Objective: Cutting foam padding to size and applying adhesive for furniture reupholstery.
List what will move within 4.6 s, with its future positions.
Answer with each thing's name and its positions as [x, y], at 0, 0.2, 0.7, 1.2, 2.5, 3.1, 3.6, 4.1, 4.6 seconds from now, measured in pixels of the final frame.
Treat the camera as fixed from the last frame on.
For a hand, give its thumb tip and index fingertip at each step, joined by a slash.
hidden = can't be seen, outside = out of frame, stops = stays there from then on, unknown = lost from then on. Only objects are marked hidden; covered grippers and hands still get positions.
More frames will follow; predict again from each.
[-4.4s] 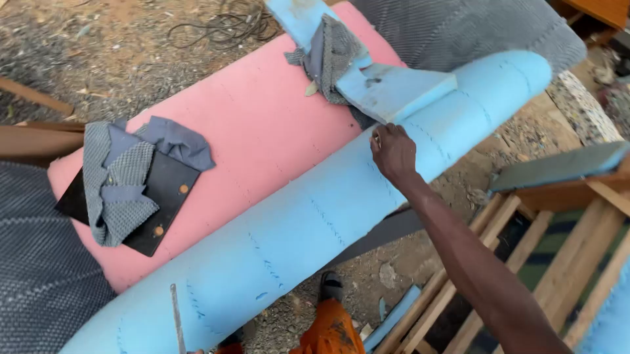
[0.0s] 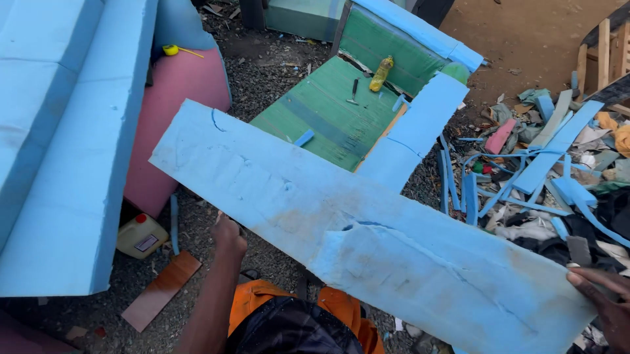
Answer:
blue foam sheet: [369, 236] [384, 239] [431, 229] [446, 160] [425, 99] [439, 102] [454, 84] [454, 84] [451, 92]
long thin metal blade: hidden hidden [328, 215] [360, 168] hidden hidden [504, 134] [481, 52] [477, 57]
left hand: [225, 220]/[223, 213] [256, 223]/[255, 211] [315, 200]/[316, 190] [351, 155]/[347, 152] unknown
right hand: [568, 272]/[570, 265] [611, 304]/[606, 294] outside outside [533, 7]/[528, 13] outside [511, 57]/[518, 65] [518, 58]/[513, 68] [507, 58]/[495, 64]

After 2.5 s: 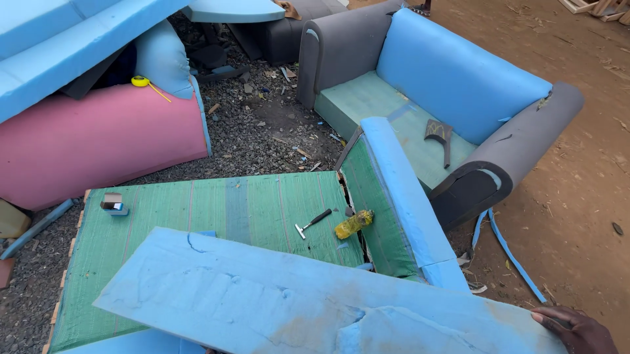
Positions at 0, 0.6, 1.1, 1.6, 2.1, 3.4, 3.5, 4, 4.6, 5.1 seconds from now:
blue foam sheet: [315, 305] [341, 323] [358, 320] [358, 320] [345, 328] [348, 331] [346, 335] [344, 338] [352, 353] [354, 350]
long thin metal blade: hidden hidden outside [352, 323] [372, 319] [384, 309] [384, 311] [352, 282] [334, 299] [338, 294]
right hand: [531, 309]/[527, 310] [456, 220]/[458, 211] outside outside outside/[395, 353] outside outside [378, 330]/[375, 332] [364, 328]/[369, 334] [363, 329]/[368, 332]

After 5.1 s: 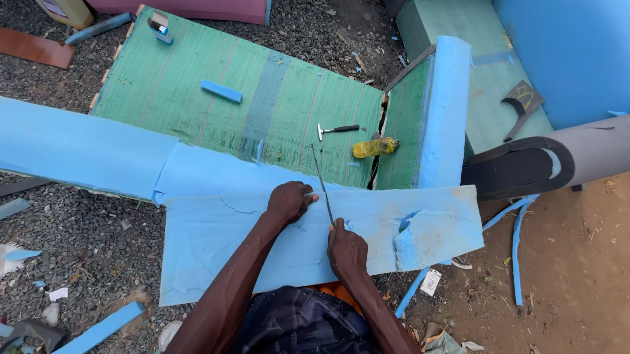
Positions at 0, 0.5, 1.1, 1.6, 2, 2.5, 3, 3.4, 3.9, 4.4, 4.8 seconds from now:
blue foam sheet: [315, 239] [316, 240] [307, 236] [307, 236] [253, 251] [214, 234] [251, 235] [161, 172] [234, 209] [254, 188] [279, 177]
stained blue foam offcut: hidden hidden hidden hidden [401, 213] [401, 213] [399, 211] [292, 105] [264, 117] stops
long thin metal blade: [323, 187] [318, 193] [335, 264] [336, 267] [359, 298] [435, 225] [450, 197] [360, 86] [408, 180] [459, 163] [464, 159]
left hand: [314, 196]/[311, 196] [320, 193]/[312, 200] [310, 189]/[297, 201] [305, 190]/[293, 203] [282, 178]/[277, 181] [267, 167]/[263, 170] [315, 195]/[310, 197] [153, 113]/[151, 124] [254, 170]/[249, 177] [326, 186]/[319, 172] [335, 183]/[323, 166]
right hand: [330, 224]/[334, 230] [334, 240]/[338, 241] [349, 297]/[350, 292] [345, 293]/[347, 292] outside/[380, 353] [416, 290]/[406, 287] [414, 223]/[410, 221] [322, 140]/[320, 138] [390, 235]/[394, 236] [439, 209]/[441, 209] [447, 204]/[449, 209]

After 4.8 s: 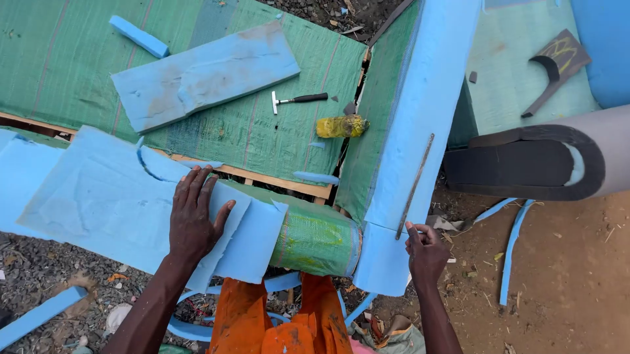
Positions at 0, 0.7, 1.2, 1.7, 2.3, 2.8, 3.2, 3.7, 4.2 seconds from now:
blue foam sheet: [128, 205] [156, 185] [121, 199] [132, 208] [133, 208] [133, 204] [126, 200] [125, 196] [126, 202]
yellow glue bottle: [342, 126] [352, 130] [371, 138] [424, 219] [400, 240] [375, 256] [406, 241] [363, 216] [354, 256]
right hand: [408, 225]/[410, 231] [331, 128]/[337, 117] [348, 159]/[375, 127] [400, 224]/[450, 208] [388, 236]/[420, 231] [380, 252]/[402, 247] [391, 247]/[425, 228] [351, 215]/[380, 215] [352, 251]/[381, 264]

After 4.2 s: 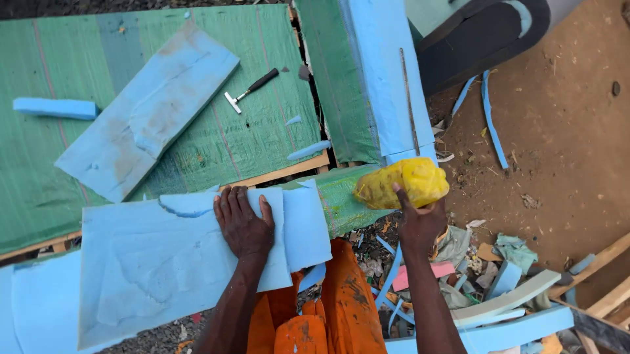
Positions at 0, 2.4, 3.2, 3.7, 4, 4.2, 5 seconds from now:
blue foam sheet: [177, 261] [190, 224] [219, 283] [212, 303] [215, 303] [216, 297] [294, 246]
yellow glue bottle: [402, 185] [393, 230] [270, 278] [283, 258] [263, 231] [281, 211] [399, 233]
left hand: [261, 196]/[243, 189] [142, 274]/[156, 283] [229, 336]/[161, 303] outside/[131, 337] outside/[124, 346] outside/[137, 338] [250, 300]/[212, 257]
right hand: [399, 182]/[427, 178] [394, 253]/[420, 202] [277, 295]/[294, 237] [297, 275]/[310, 220] [285, 255]/[304, 193] [299, 222]/[326, 166] outside/[457, 103]

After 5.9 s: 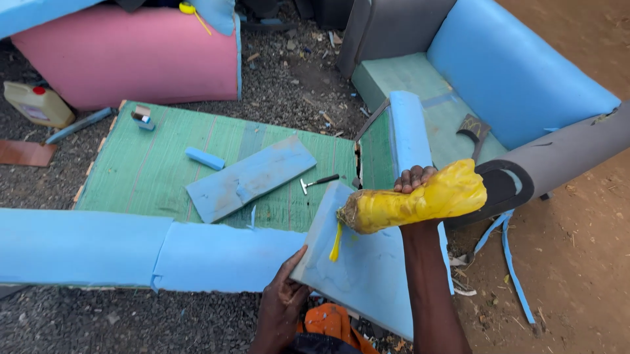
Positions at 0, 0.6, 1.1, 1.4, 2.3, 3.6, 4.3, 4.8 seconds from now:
blue foam sheet: [359, 261] [355, 262] [353, 244] [354, 249] [344, 232] [337, 228] [346, 224] [325, 235]
yellow glue bottle: [413, 200] [426, 230] [437, 238] [426, 219] [419, 262] [432, 216] [414, 253] [402, 230]
left hand: [313, 281]/[305, 245] [308, 282]/[300, 245] [301, 272]/[285, 241] [314, 274]/[299, 241] [296, 277]/[278, 245] [285, 265]/[265, 237] [306, 259]/[288, 229] [289, 264]/[268, 236]
right hand: [437, 195]/[424, 182] [455, 248]/[430, 240] [463, 274]/[441, 263] [447, 240]/[426, 227] [473, 210]/[430, 241] [475, 176]/[442, 180] [469, 208]/[428, 233] [442, 194]/[398, 192]

